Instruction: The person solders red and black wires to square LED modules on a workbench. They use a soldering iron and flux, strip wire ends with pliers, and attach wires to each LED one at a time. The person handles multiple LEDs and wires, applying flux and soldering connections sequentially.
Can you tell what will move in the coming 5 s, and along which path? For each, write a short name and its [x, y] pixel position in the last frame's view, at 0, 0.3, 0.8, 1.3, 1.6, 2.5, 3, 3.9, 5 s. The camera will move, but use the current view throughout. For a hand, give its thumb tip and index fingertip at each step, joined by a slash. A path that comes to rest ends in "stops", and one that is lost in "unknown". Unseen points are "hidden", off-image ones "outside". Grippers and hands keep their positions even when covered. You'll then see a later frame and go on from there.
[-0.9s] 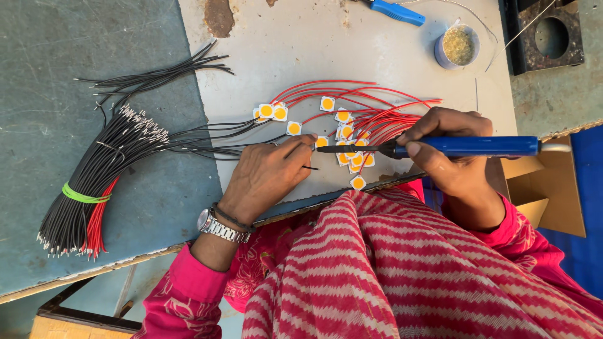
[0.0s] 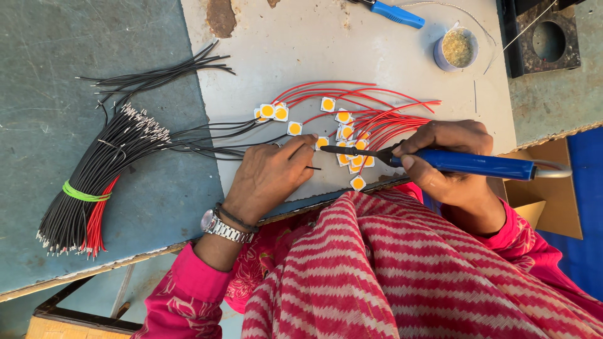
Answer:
blue soldering iron: [438, 160] [433, 158] [444, 155] [448, 122] [431, 79] [376, 80] [368, 100] [356, 123] [461, 130]
square LED module with wires: [321, 143] [323, 142] [322, 142] [325, 142] [301, 126] stops
square LED module with red wire: [328, 105] [328, 105] [328, 105] [328, 105] [328, 105] [336, 118] [329, 133] [323, 140] [318, 138]
short black wire: [311, 168] [312, 167] [312, 166] [314, 166] [274, 136] [264, 116] [293, 138] [315, 160] [319, 163]
left hand: [307, 163]/[309, 146] [308, 164]/[312, 142] [311, 163]/[311, 147] [314, 164]/[310, 152] [287, 126]/[275, 122] [271, 118]/[268, 100] [304, 138]/[298, 128] [311, 163]/[307, 157] [307, 165]/[302, 158]
right hand: [409, 156]/[407, 152] [405, 155]/[402, 152] [414, 151]/[413, 147] [431, 120]/[426, 107] [418, 106]/[419, 86] [369, 120]/[364, 92] [365, 137]/[360, 116] [356, 148]/[351, 129] [445, 127]/[435, 118]

